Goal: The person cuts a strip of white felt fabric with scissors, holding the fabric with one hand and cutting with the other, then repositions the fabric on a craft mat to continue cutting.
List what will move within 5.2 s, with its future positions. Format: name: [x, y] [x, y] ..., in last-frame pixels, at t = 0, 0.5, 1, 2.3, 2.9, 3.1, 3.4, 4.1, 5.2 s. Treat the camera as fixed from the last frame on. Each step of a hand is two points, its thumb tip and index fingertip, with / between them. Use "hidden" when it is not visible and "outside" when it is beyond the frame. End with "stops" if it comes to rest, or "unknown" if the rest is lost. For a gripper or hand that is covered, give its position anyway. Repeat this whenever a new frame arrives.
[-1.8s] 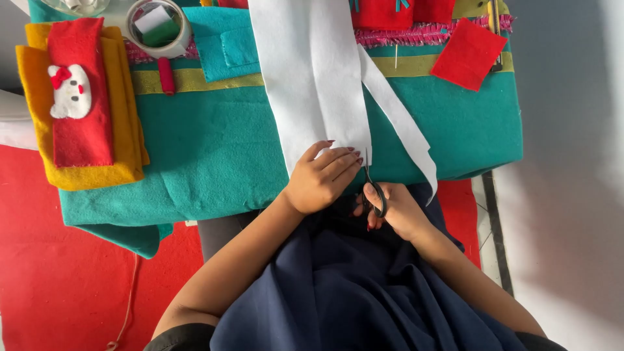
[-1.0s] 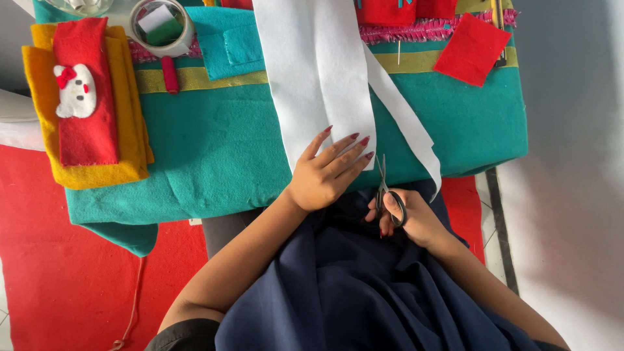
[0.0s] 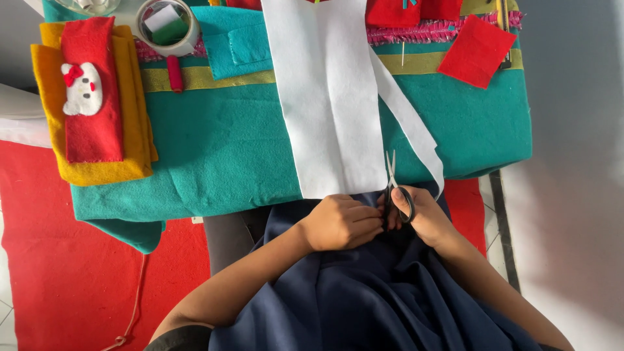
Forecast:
wide white felt sheet: [330, 98] [327, 99] [329, 97] [328, 96] [332, 77] [332, 54] [322, 63] [323, 61] [328, 67]
black-handled scissors: [393, 184] [390, 190] [385, 218] [414, 165] [399, 119] [402, 94] [420, 115] [369, 185] [357, 174]
left hand: [381, 227]/[378, 222] [377, 232]/[374, 227] [339, 197]/[339, 209] [295, 125]/[284, 96] [292, 64]/outside [289, 28]/outside [306, 106]/[309, 107] [328, 134]/[308, 107] [333, 148]/[334, 134]
right hand: [391, 186]/[396, 213] [380, 192]/[382, 212] [378, 227]/[394, 239] [397, 180]/[387, 168] [380, 140]/[372, 127] [380, 115]/[375, 97] [394, 119]/[393, 129] [355, 193]/[368, 211] [352, 171]/[357, 205]

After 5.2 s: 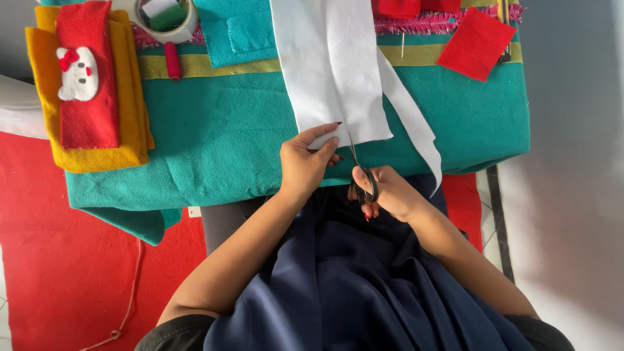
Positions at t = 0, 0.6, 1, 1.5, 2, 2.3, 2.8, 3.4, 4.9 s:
wide white felt sheet: [330, 59] [331, 61] [329, 63] [329, 61] [328, 60] [329, 62] [325, 65] [326, 69] [327, 75]
black-handled scissors: [358, 168] [358, 169] [359, 171] [359, 172] [359, 172] [356, 162] [354, 164] [354, 164] [353, 154]
left hand: [334, 141]/[335, 127] [333, 148]/[333, 133] [336, 149]/[331, 130] [336, 149]/[329, 129] [341, 150]/[330, 129] [342, 154]/[330, 131] [344, 160]/[328, 134] [343, 161]/[327, 134] [354, 171]/[336, 143]
right hand: [353, 165]/[356, 199] [351, 167]/[354, 201] [351, 171]/[359, 205] [348, 174]/[362, 206] [354, 170]/[362, 205] [356, 158]/[356, 196] [348, 158]/[351, 197] [349, 160]/[355, 197] [351, 147]/[353, 185]

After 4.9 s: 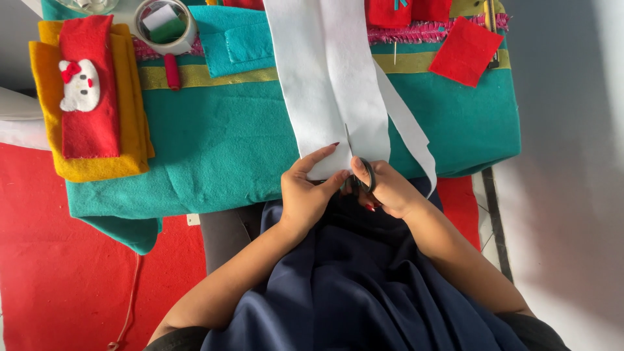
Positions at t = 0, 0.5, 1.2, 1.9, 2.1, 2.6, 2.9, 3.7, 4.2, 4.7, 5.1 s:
black-handled scissors: [353, 159] [352, 161] [356, 177] [377, 166] [366, 169] [351, 162] [348, 153] [348, 151] stops
left hand: [354, 175]/[337, 148] [350, 174]/[333, 147] [344, 172]/[328, 146] [332, 172]/[317, 139] [333, 172]/[313, 134] [333, 170]/[311, 128] [334, 171]/[312, 128] [337, 172]/[313, 131] stops
right hand: [352, 151]/[353, 189] [345, 157]/[354, 191] [343, 184]/[359, 204] [353, 191]/[368, 180] [355, 185]/[365, 185] [361, 149]/[343, 187] [350, 141]/[360, 177] [341, 143]/[356, 178] [340, 148]/[354, 177] [341, 151]/[354, 177] [354, 139]/[360, 173]

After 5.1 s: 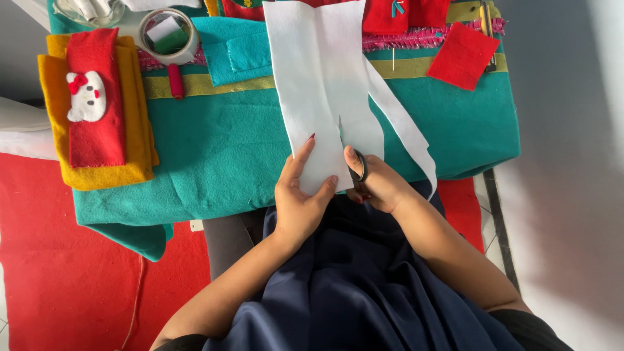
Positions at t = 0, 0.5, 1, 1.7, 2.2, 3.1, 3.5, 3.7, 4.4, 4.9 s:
black-handled scissors: [347, 154] [343, 150] [372, 186] [384, 127] [343, 164] [342, 153] [347, 149] stops
left hand: [336, 178]/[312, 135] [337, 183]/[312, 139] [324, 177]/[299, 136] [322, 176]/[299, 138] [326, 183]/[301, 140] [313, 130]/[299, 78] [318, 132]/[310, 68] [322, 138]/[315, 72] [326, 130]/[309, 71] [328, 131]/[308, 71]
right hand: [349, 143]/[356, 177] [338, 143]/[353, 177] [362, 203]/[385, 206] [375, 132]/[358, 140] [345, 146]/[342, 185] [336, 150]/[351, 182] [346, 153]/[359, 176] [346, 149]/[351, 170] [338, 148]/[362, 173] [339, 151]/[360, 173]

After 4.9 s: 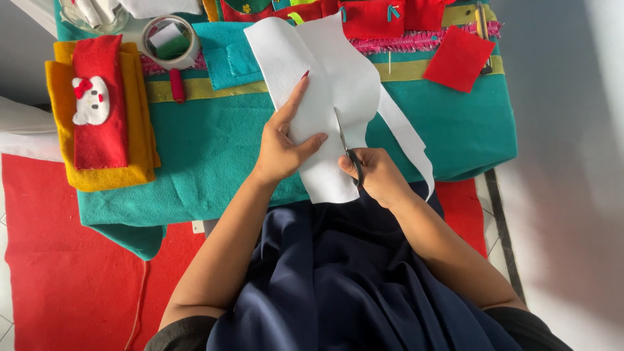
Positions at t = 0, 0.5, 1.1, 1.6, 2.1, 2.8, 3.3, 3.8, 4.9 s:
wide white felt sheet: [328, 105] [327, 106] [328, 109] [330, 114] [329, 118] [326, 118] [328, 118] [332, 132] [320, 136]
left hand: [326, 135]/[306, 77] [325, 134]/[306, 77] [324, 136]/[306, 79] [327, 142]/[309, 83] [327, 148]/[308, 91] [328, 149]/[308, 92] [329, 149]/[309, 90] [333, 167]/[318, 108] [279, 109]/[238, 65]
right hand: [338, 156]/[359, 177] [336, 157]/[357, 178] [337, 154]/[356, 178] [340, 144]/[352, 170] [328, 137]/[350, 167] [332, 146]/[355, 171] [332, 147]/[356, 172] [334, 139]/[356, 167] [331, 170]/[352, 181]

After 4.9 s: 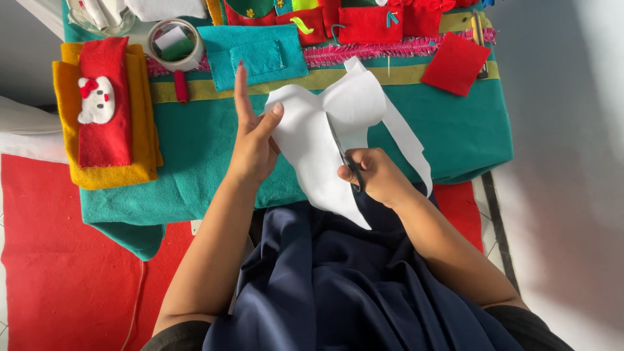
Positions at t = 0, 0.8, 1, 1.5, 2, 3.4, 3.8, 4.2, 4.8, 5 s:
wide white felt sheet: [322, 137] [328, 114] [328, 112] [328, 112] [325, 111] [332, 108] stops
black-handled scissors: [344, 157] [347, 168] [348, 165] [347, 157] [346, 150] [350, 148] stops
left hand: [282, 109]/[243, 67] [306, 116]/[302, 79] [314, 123]/[305, 81] [312, 127]/[307, 83] [319, 130]/[301, 80] [325, 130]/[312, 78] [327, 135]/[315, 82] stops
right hand: [332, 170]/[353, 182] [337, 178]/[351, 193] [339, 172]/[348, 188] [339, 160]/[346, 183] stops

